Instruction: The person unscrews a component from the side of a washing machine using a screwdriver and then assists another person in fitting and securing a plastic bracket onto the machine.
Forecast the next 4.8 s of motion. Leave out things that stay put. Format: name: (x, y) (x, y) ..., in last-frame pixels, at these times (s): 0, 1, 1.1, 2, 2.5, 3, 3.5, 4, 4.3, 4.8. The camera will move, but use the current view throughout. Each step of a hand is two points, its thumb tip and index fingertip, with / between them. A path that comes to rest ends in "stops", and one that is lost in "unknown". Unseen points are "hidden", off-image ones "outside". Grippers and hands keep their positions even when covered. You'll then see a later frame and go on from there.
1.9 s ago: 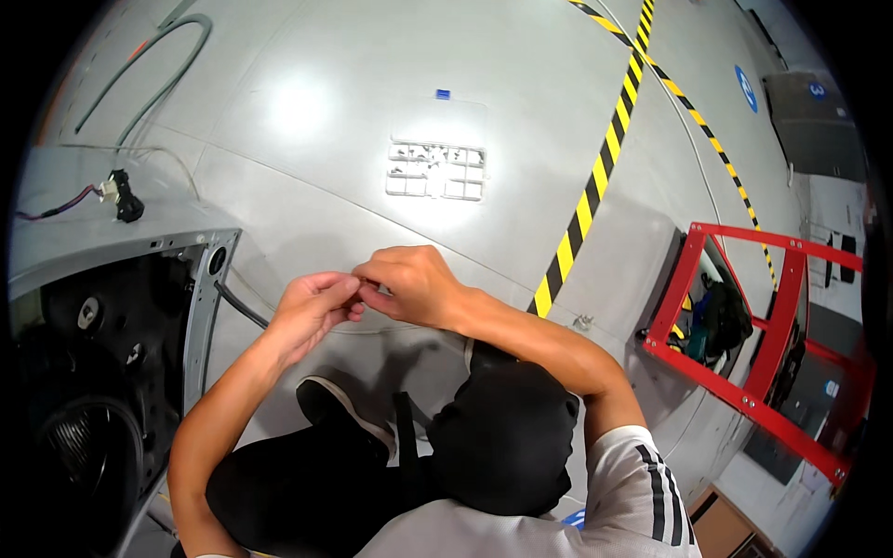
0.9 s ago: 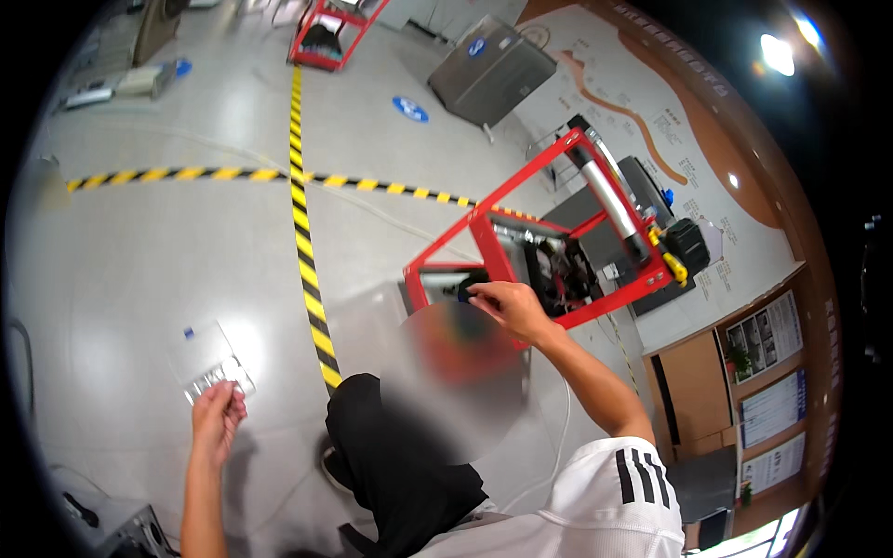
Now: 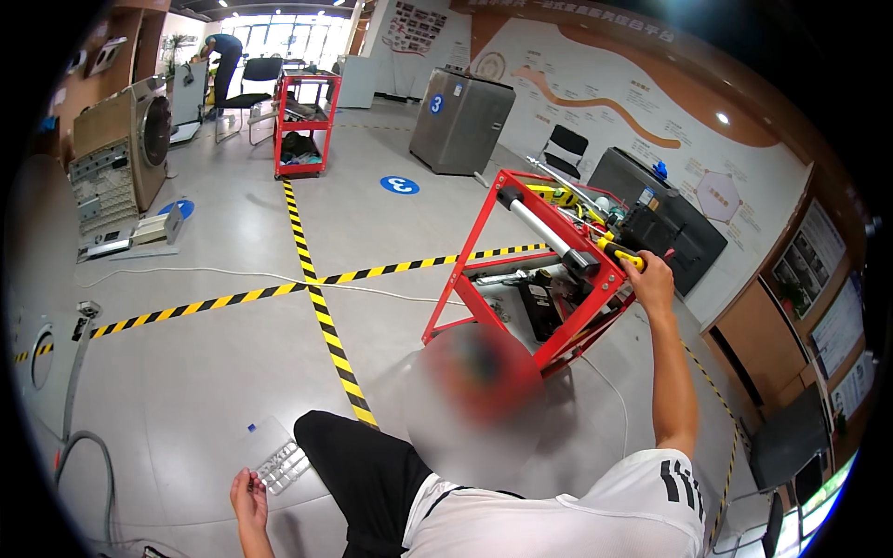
yellow and black screwdriver: (603, 244) (560, 240) (484, 277) outside outside outside outside outside (316, 557) (303, 557)
left hand: (241, 469)/(243, 471) (239, 481)/(242, 477) (236, 485)/(238, 480) outside outside outside outside outside outside outside
right hand: (626, 261)/(639, 254) (625, 235)/(615, 227) (546, 244)/(537, 240) (284, 550)/(293, 553) outside (319, 557)/(315, 556) outside/(318, 554) (330, 557)/(318, 552) (330, 557)/(318, 551) outside/(307, 552)

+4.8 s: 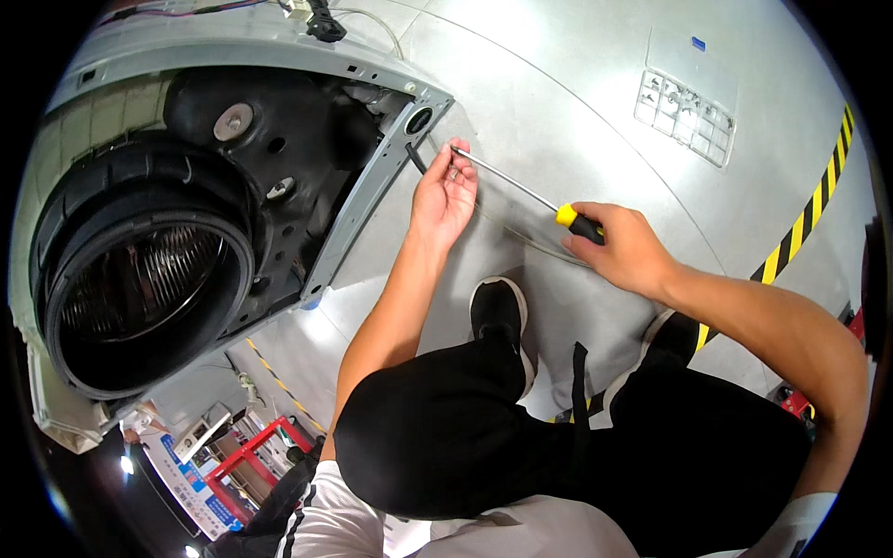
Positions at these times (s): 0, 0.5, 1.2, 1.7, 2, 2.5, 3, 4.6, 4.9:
yellow and black screwdriver: (557, 211) (511, 206) (508, 189) (506, 195) (501, 193) (500, 194) (502, 191) (501, 176) (500, 176)
small metal screw: (455, 149) (442, 135) (457, 107) (455, 115) (448, 113) (450, 115) (450, 112) (437, 107) (436, 107)
left hand: (443, 146)/(455, 141) (433, 130)/(442, 131) (406, 130)/(388, 125) (417, 118)/(405, 113) (416, 120)/(405, 114) (399, 119)/(389, 120) (398, 95)/(374, 103) (387, 97)/(367, 105) (386, 98)/(367, 104)
right hand: (574, 243)/(575, 216) (513, 222)/(521, 206) (508, 208)/(517, 192) (506, 215)/(514, 198) (498, 212)/(507, 198) (498, 211)/(507, 198) (500, 210)/(507, 195) (503, 192)/(506, 176) (502, 193)/(504, 177)

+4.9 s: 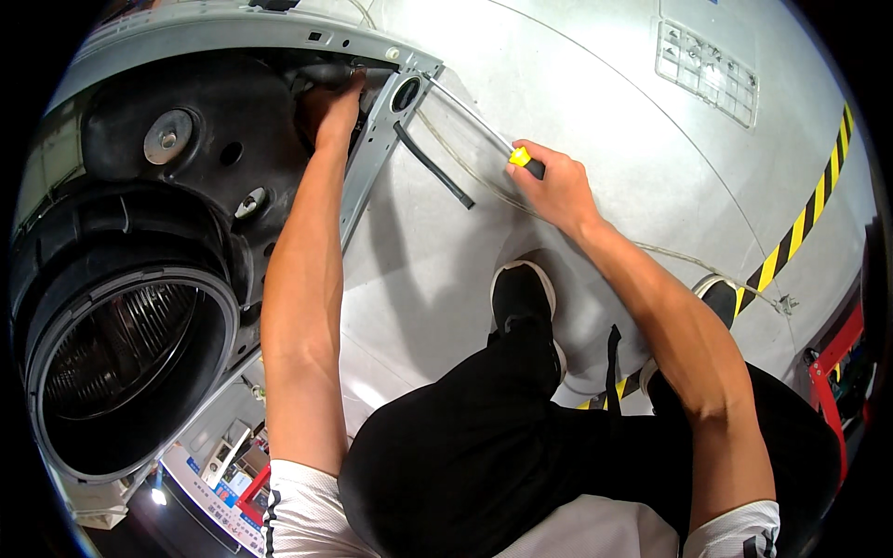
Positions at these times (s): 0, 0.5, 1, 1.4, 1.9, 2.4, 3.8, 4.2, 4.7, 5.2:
yellow and black screwdriver: (511, 148) (507, 148) (507, 146) (513, 139) (518, 141) (517, 139) (517, 135) stops
left hand: (361, 73)/(341, 84) (362, 73)/(340, 84) (362, 72)/(339, 81) (363, 74)/(336, 85) (374, 71)/(344, 83) (392, 92)/(393, 100) (468, 83)/(481, 96) (466, 78)/(480, 94) (458, 81)/(475, 94) (461, 76)/(474, 90)
right hand: (516, 167)/(516, 148) (513, 167)/(512, 149) (509, 162)/(524, 152) (514, 145)/(526, 137) (509, 147)/(522, 151) (510, 144)/(523, 159) (569, 149)/(557, 172) (574, 155)/(563, 178) (553, 165)/(563, 168) (563, 166)/(570, 174)

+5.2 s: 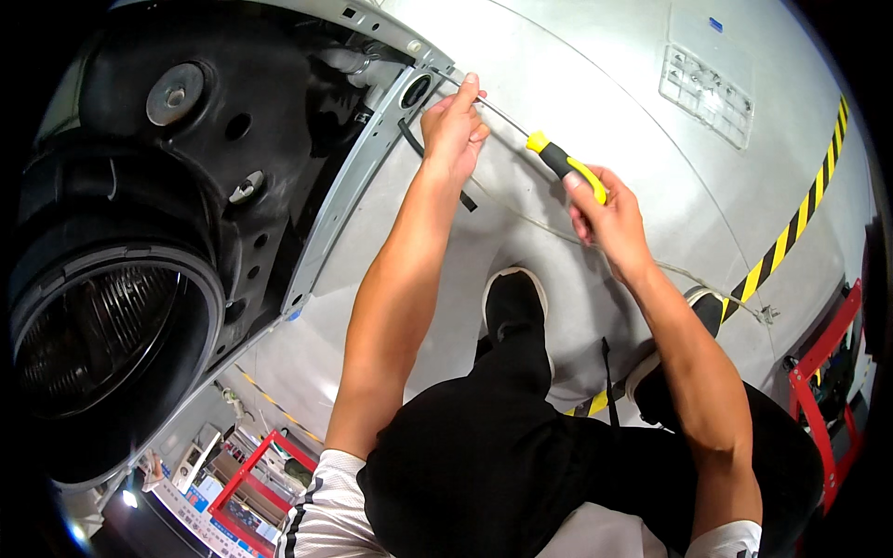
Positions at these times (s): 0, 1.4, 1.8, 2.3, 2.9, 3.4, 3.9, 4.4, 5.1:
yellow and black screwdriver: (529, 135) (568, 162) (548, 185) (538, 184) (506, 192) (499, 190) (498, 192) (501, 185) (491, 189)
small metal screw: hidden hidden (442, 134) (437, 131) (402, 133) (402, 131) (402, 131) (401, 133) (404, 122)
left hand: (473, 79)/(483, 95) (439, 130)/(448, 122) (423, 125)/(429, 122) (422, 121)/(431, 120) (388, 131)/(399, 127) (386, 126)/(398, 124) (389, 127)/(398, 123) (387, 129)/(397, 127) (394, 120)/(404, 115)
right hand: (570, 175)/(573, 184) (586, 196)/(588, 200) (571, 218)/(572, 212) (564, 218)/(569, 205) (529, 229)/(540, 212) (525, 230)/(538, 206) (535, 235)/(533, 200) (540, 227)/(537, 191) (520, 240)/(523, 198)

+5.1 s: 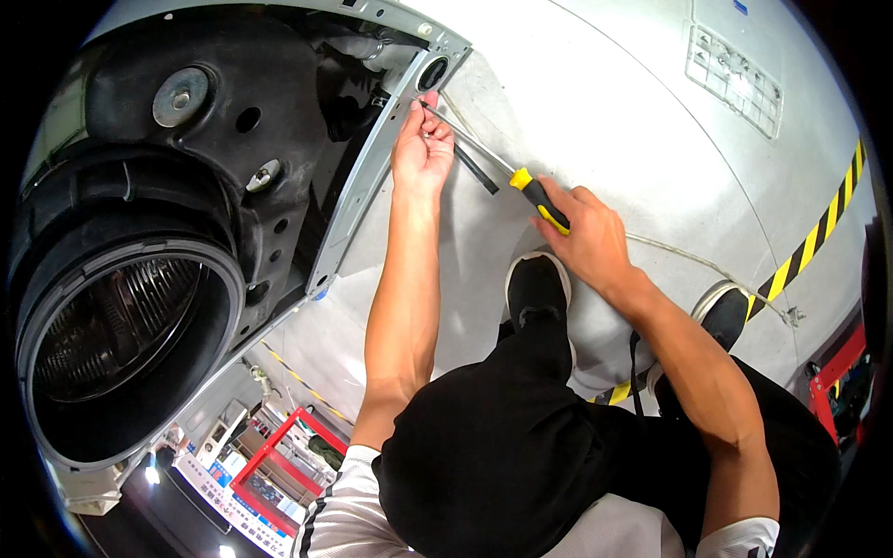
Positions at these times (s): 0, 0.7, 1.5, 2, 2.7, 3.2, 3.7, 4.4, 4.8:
left hand: (412, 102)/(422, 98) (432, 108)/(449, 105) (454, 107)/(465, 116) (464, 110)/(471, 125) (465, 115)/(471, 129) (457, 113)/(467, 124) (460, 110)/(469, 118) (446, 114)/(458, 117) (445, 117)/(457, 115)
right hand: (542, 224)/(545, 181) (528, 212)/(532, 198) (563, 189)/(554, 213) (545, 198)/(545, 221) (550, 197)/(554, 203) (575, 175)/(548, 212) (560, 186)/(558, 205) (541, 201)/(525, 214) (530, 204)/(532, 197)

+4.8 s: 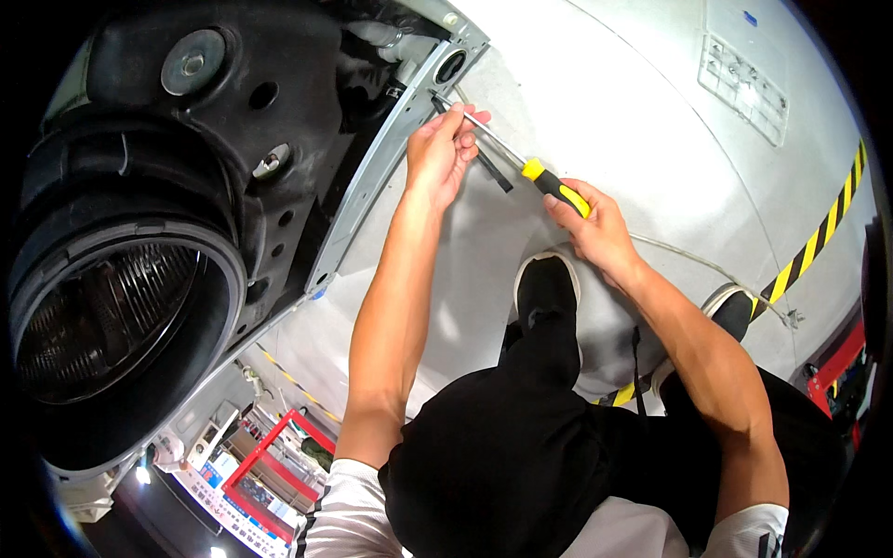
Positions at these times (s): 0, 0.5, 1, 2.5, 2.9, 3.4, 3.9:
yellow and black screwdriver: (525, 163) (542, 175) (579, 143) (559, 168) (557, 167) (567, 166) (564, 132)
small metal screw: hidden hidden (459, 105) (448, 100) (447, 102) (472, 88) (476, 58)
left hand: (462, 111)/(473, 110) (407, 118)/(427, 116) (450, 99)/(459, 94) (430, 94)/(444, 88) (427, 98)/(443, 92) (456, 82)/(470, 80) (463, 55)/(478, 51)
right hand: (548, 203)/(548, 196) (564, 213)/(568, 204) (597, 182)/(592, 181) (588, 211)/(589, 191) (587, 211)/(590, 188) (590, 208)/(598, 184) (590, 180)/(595, 157)

